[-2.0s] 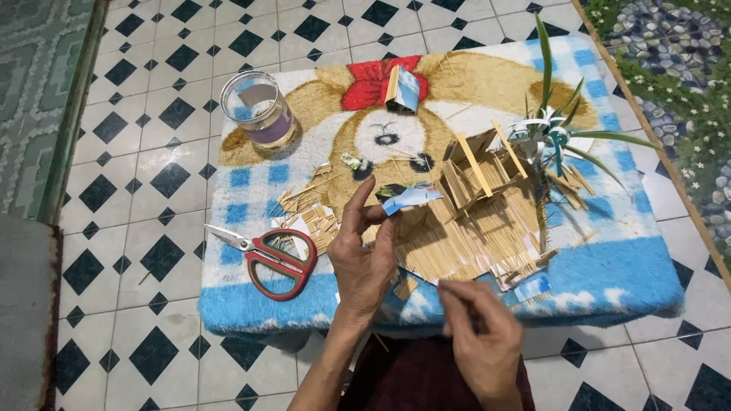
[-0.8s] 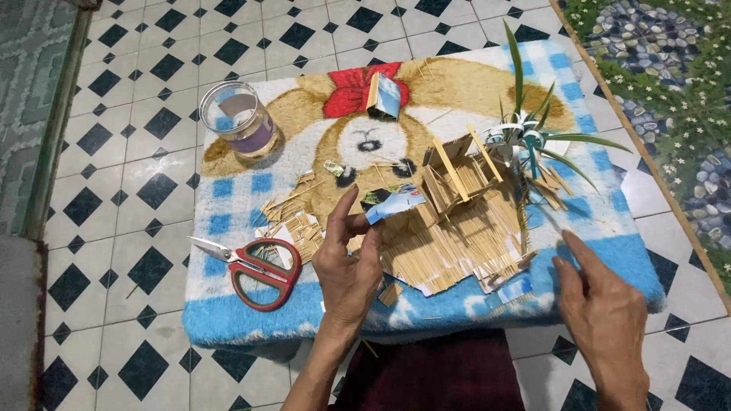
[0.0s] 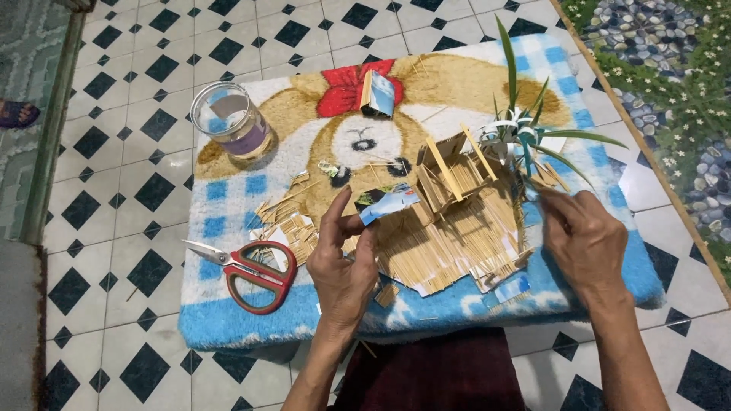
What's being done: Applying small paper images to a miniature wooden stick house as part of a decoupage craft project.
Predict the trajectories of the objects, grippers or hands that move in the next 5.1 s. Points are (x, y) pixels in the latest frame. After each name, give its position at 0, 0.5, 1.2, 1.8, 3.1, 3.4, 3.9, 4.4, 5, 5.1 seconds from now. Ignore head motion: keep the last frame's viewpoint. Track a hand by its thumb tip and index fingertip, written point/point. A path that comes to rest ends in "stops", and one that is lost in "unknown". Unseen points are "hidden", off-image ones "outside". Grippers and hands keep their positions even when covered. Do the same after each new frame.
pair of flat wooden sticks: hidden hidden (596, 207) (571, 214) stops
left hand: (373, 235)/(349, 191) (373, 234)/(349, 192) (374, 235)/(350, 193) (375, 236)/(351, 195) (367, 243)/(342, 201) (365, 243)/(342, 201) (374, 240)/(346, 197) (375, 245)/(342, 199) (344, 247)/(319, 213) (344, 247)/(321, 211)
right hand: (550, 208)/(547, 193) (546, 205)/(540, 195) (620, 204)/(622, 196) (588, 229)/(591, 212) (404, 240)/(406, 225) (401, 240)/(402, 226) (405, 243)/(413, 224) (409, 245)/(416, 226) (410, 251)/(415, 233) (405, 251)/(412, 232)

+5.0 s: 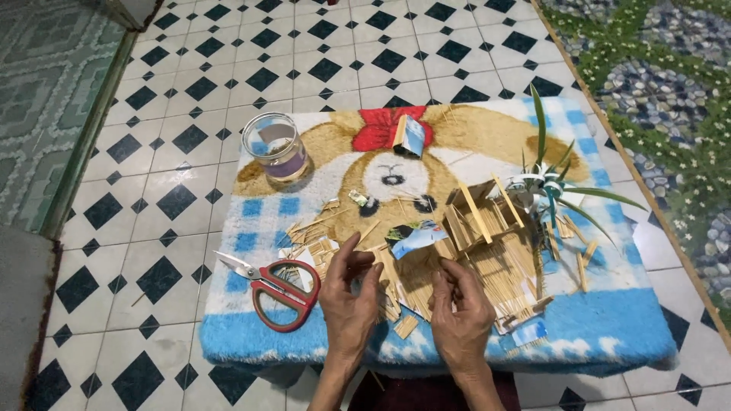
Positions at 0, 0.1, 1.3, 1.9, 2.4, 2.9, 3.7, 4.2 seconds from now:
left hand: (379, 271)/(359, 236) (380, 270)/(361, 234) outside/(405, 379) outside unknown
right hand: (438, 281)/(444, 265) (434, 281)/(442, 263) outside outside outside outside (451, 298)/(458, 276) (443, 271)/(447, 260)

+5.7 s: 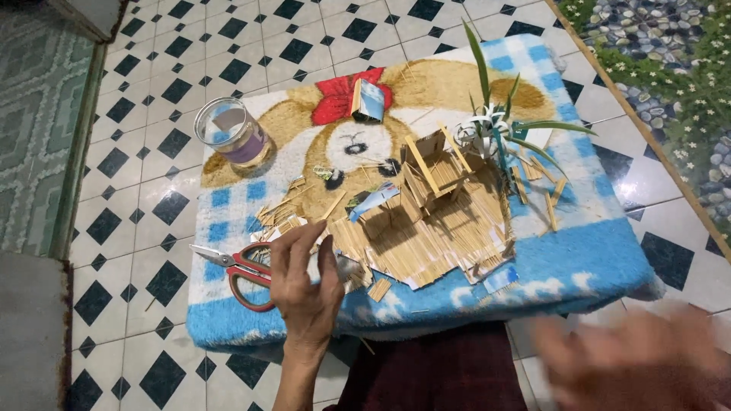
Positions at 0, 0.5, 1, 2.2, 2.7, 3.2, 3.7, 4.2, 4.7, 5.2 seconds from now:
left hand: (327, 243)/(320, 222) (380, 236)/(332, 198) (380, 228)/(329, 191) (374, 222)/(337, 187) (372, 220)/(334, 189) (374, 221)/(338, 190) (374, 220)/(343, 192) (370, 221)/(339, 194) stops

